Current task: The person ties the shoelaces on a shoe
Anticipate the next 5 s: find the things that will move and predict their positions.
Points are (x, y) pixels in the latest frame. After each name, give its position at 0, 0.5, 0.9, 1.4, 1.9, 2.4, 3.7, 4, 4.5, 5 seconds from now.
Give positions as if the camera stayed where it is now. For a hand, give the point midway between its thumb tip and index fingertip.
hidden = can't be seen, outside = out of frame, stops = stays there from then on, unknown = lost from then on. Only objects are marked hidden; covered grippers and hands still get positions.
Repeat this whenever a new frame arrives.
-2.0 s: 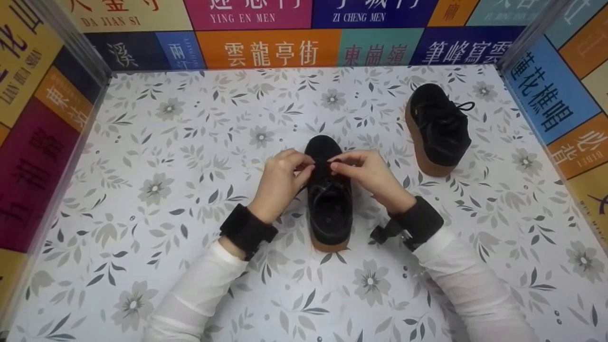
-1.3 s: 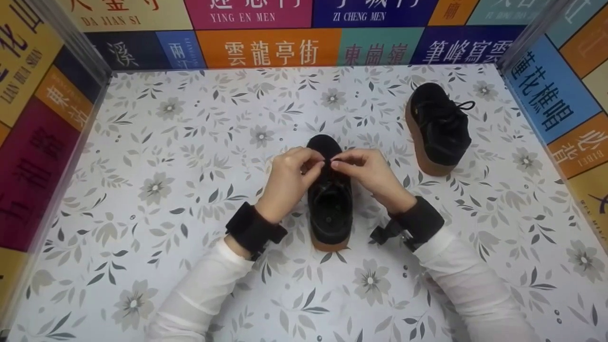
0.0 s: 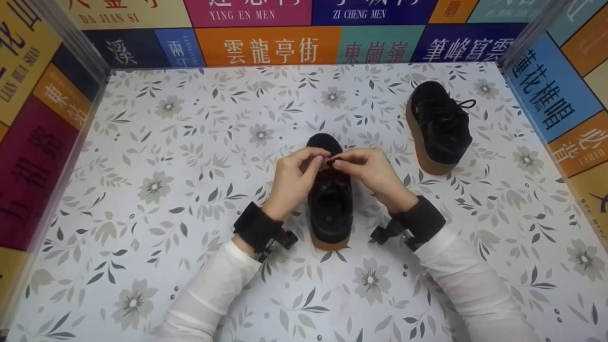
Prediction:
left hand: (332, 152) (334, 153) (337, 157) stops
right hand: (337, 158) (339, 159) (338, 159) (341, 159) (340, 158) (341, 158) (347, 169) stops

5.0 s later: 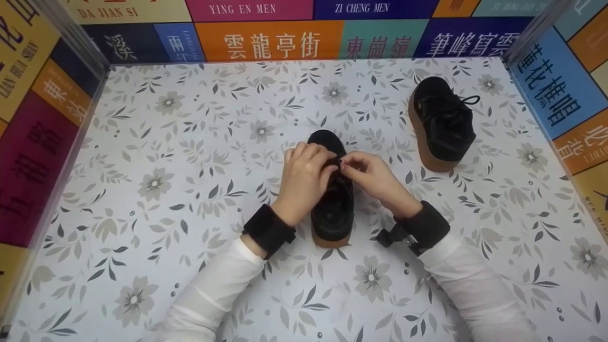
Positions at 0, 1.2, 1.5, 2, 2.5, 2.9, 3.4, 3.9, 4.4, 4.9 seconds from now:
left hand: (342, 156) (331, 164) (324, 170) (311, 177) (321, 175) (330, 171) (317, 172) (303, 176) (299, 181) (315, 186)
right hand: (346, 164) (359, 166) (363, 168) (366, 171) (356, 170) (353, 171) (364, 172) (366, 175) (365, 179) (361, 174)

